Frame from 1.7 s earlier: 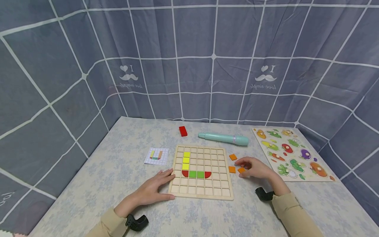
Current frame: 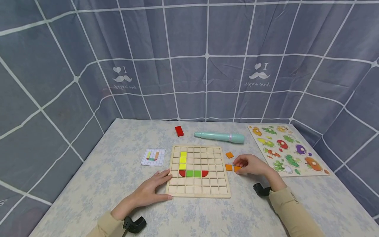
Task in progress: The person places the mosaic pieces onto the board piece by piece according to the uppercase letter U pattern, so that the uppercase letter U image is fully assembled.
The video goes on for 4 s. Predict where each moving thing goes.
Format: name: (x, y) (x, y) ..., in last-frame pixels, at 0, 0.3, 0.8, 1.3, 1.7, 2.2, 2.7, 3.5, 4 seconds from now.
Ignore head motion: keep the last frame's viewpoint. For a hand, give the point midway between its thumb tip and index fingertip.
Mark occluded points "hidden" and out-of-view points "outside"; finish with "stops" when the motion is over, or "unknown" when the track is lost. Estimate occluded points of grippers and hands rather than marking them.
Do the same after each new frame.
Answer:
orange square tile: (237, 169) (237, 167) (222, 158) (207, 160) (204, 167) stops
right hand: (233, 169) (232, 167) (218, 159) (202, 162) (200, 167) (201, 167) (206, 164) (228, 164) (229, 165)

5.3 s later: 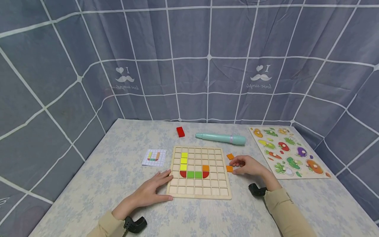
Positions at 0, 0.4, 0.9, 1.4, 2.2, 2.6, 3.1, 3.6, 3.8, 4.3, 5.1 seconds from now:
orange square tile: (230, 169) (230, 168) (230, 168) (230, 167) (223, 161) (212, 160) (206, 161) stops
right hand: (230, 169) (229, 169) (229, 168) (230, 168) (223, 162) (212, 160) (205, 162) (205, 163) (205, 163) (211, 157) (227, 153)

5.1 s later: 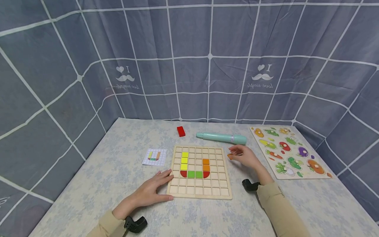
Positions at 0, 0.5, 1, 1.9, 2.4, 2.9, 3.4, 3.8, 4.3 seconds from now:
orange square tile: (230, 156) (231, 155) (231, 156) (220, 154) (210, 157) (207, 159) (207, 157) (206, 156) hidden
right hand: (228, 153) (228, 155) (228, 156) (218, 154) (208, 158) (205, 159) (205, 157) (204, 155) unknown

